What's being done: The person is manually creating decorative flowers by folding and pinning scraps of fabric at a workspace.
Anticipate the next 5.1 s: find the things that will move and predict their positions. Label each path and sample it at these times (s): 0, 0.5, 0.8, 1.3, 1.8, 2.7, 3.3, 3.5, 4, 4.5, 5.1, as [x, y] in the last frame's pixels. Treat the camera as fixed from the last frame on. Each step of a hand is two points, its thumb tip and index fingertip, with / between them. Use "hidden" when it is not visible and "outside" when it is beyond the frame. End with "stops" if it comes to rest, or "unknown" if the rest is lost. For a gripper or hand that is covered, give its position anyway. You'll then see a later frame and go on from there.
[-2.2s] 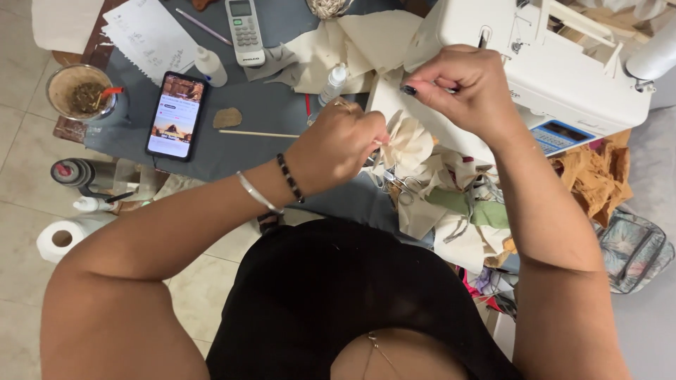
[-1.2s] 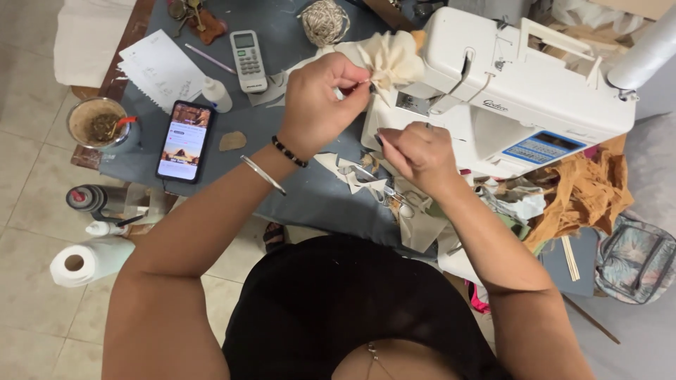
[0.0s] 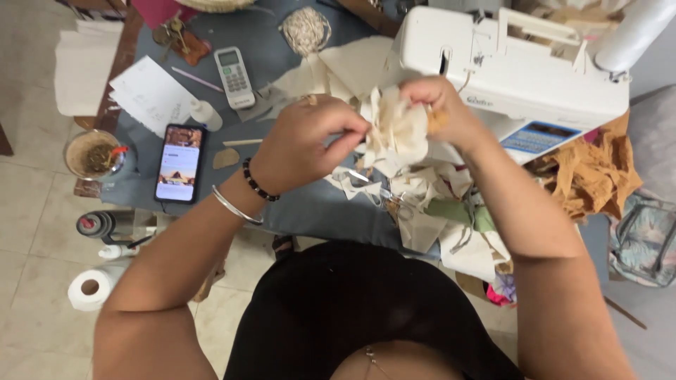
cream fabric flower on a wooden skewer: [395, 131] [389, 87] [401, 100] [399, 123] [387, 108] [426, 187] [405, 69] [407, 76] [417, 142] [419, 79] [410, 152]
left hand: [364, 134]/[367, 132] [366, 113]/[364, 100] [375, 125]/[376, 112] [375, 148]/[385, 134] [365, 133]/[367, 124] [388, 184]/[390, 183] [375, 96]/[361, 83] [378, 97]/[373, 86] [362, 148]/[383, 151] [380, 109]/[377, 104] [391, 144]/[388, 146]
right hand: [395, 131]/[392, 120] [388, 134]/[381, 128] [400, 143]/[390, 129] [400, 129]/[404, 138] [400, 145]/[405, 151] [388, 140]/[384, 138] [412, 140]/[416, 144] [412, 137]/[416, 148] [412, 104]/[411, 109] [415, 118]/[420, 119] [416, 126]/[418, 130]

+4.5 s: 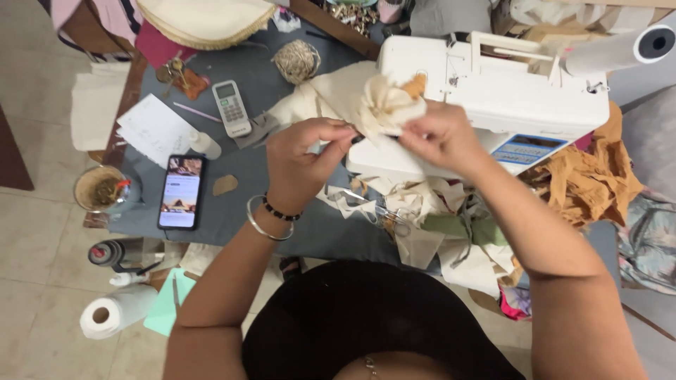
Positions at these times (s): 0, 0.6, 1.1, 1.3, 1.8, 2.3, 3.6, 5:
cream fabric flower on a wooden skewer: [390, 104] [395, 171] [397, 138] [364, 105] [358, 92] [271, 94] [260, 65] [375, 97]
silver metal scissors: [383, 213] [383, 213] [383, 213] [383, 213] [383, 213] [383, 213] [323, 190] [355, 211]
left hand: [356, 134]/[353, 130] [377, 164]/[374, 166] [360, 160]/[353, 153] [350, 134]/[340, 119] [351, 125]/[332, 108] [276, 137]/[243, 128] [262, 114]/[240, 102] [347, 136]/[334, 126]
right hand: [395, 138]/[401, 139] [396, 147]/[399, 150] [403, 154]/[399, 139] [403, 166]/[393, 158] [408, 170]/[396, 157] [413, 221]/[406, 207] [333, 220]/[338, 227] [355, 138]/[357, 137]

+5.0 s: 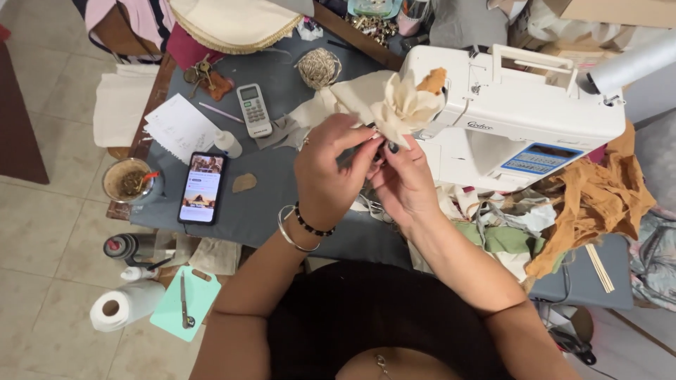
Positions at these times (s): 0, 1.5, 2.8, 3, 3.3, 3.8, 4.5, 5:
cream fabric flower on a wooden skewer: [408, 104] [420, 119] [412, 159] [408, 178] [390, 202] [399, 205] [356, 155] [382, 172]
left hand: [379, 139]/[367, 130] [398, 169]/[401, 175] [389, 186]/[387, 176] [384, 186]/[387, 181] [375, 191]/[382, 185] [377, 213]/[381, 210] [374, 186]/[391, 183] [371, 189]/[378, 181]
right hand: [385, 143]/[386, 142] [424, 149]/[426, 149] [393, 183]/[402, 171] [398, 191]/[404, 182] [388, 203]/[394, 188] [385, 212]/[392, 202] [416, 183]/[425, 197] [388, 202]/[388, 207]

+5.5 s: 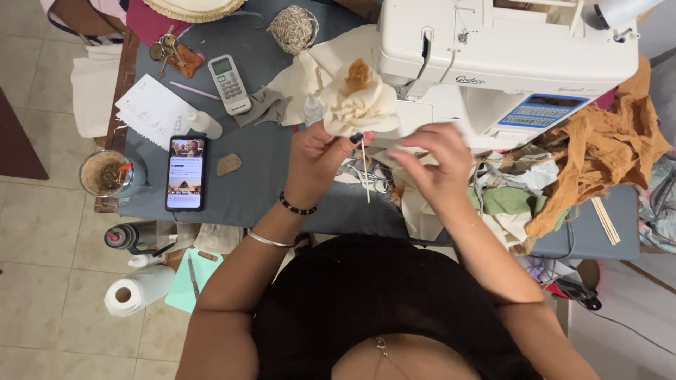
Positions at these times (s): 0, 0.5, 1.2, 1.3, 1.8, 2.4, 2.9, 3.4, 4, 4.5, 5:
cream fabric flower on a wooden skewer: [358, 103] [374, 105] [374, 103] [374, 106] [365, 121] [371, 119] [371, 121] [367, 125] [380, 136] [376, 135] [373, 144]
left hand: [361, 135]/[362, 135] [370, 139]/[368, 137] [367, 141]/[366, 140] [363, 140]/[362, 136] [353, 145]/[357, 140] [360, 150]/[369, 135] [362, 154]/[370, 133] [350, 147]/[359, 128] [344, 153]/[371, 147] [342, 146]/[365, 164] [338, 149]/[357, 176]
right hand: [390, 150]/[401, 139] [401, 142]/[393, 130] [387, 136]/[387, 131] [379, 137]/[384, 133] [388, 162]/[389, 154] [375, 157]/[373, 149] [374, 157]/[376, 146] [379, 160]/[384, 156] [364, 173]/[373, 166] [368, 183]/[371, 172] [375, 171]/[374, 172]

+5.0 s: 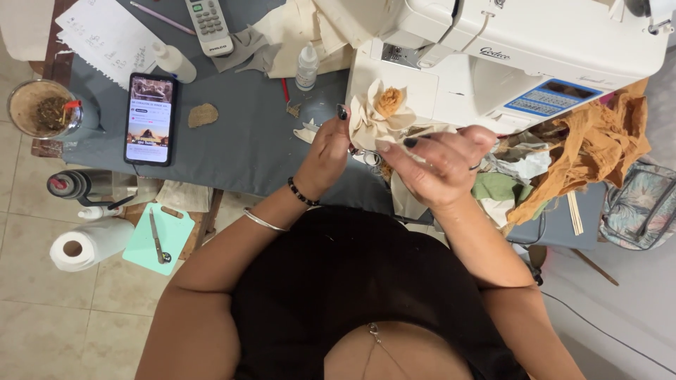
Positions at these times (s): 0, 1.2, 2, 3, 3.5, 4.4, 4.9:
cream fabric flower on a wooden skewer: [381, 114] [353, 146] [376, 218] [381, 233] [379, 233] [382, 241] [383, 232]
left hand: [341, 115]/[358, 148] [326, 115]/[363, 139] [365, 206]/[359, 198] [383, 209]/[372, 213] [381, 207]/[372, 210] [382, 220]/[370, 216] [363, 205]/[378, 215]
right hand: [389, 148]/[387, 148] [392, 176]/[400, 158] [388, 195]/[390, 185] [392, 206]/[393, 203] [400, 220]/[400, 213] [401, 215]/[408, 216] [432, 222]/[425, 212]

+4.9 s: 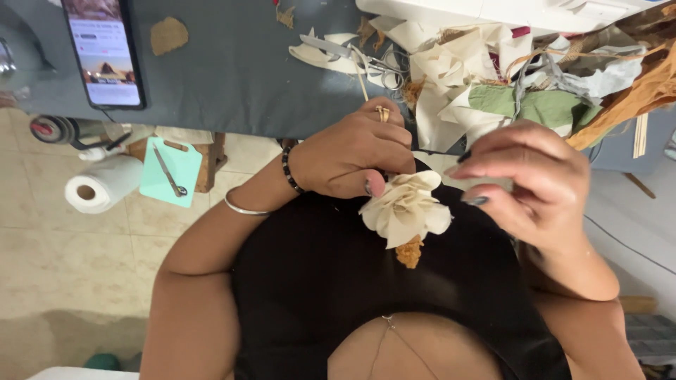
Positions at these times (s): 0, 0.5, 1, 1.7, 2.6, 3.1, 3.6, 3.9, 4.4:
cream fabric flower on a wooden skewer: [405, 212] [442, 164] [406, 56] outside [405, 151] [374, 104] [367, 56] [351, 28] outside
left hand: [378, 187]/[398, 179] [394, 186]/[430, 143] [386, 95]/[394, 75] [399, 76]/[393, 66] [400, 146]/[400, 129] [362, 137]/[359, 114] [373, 101]/[372, 84] [359, 78]/[356, 53] [381, 55]/[382, 44]
right hand: [470, 192]/[461, 175] [530, 200]/[485, 118] [401, 118]/[409, 91] [387, 105]/[379, 96] [397, 100]/[391, 77] [383, 149]/[385, 124] [374, 119]/[362, 124] [371, 127]/[353, 126] [387, 118]/[371, 102]

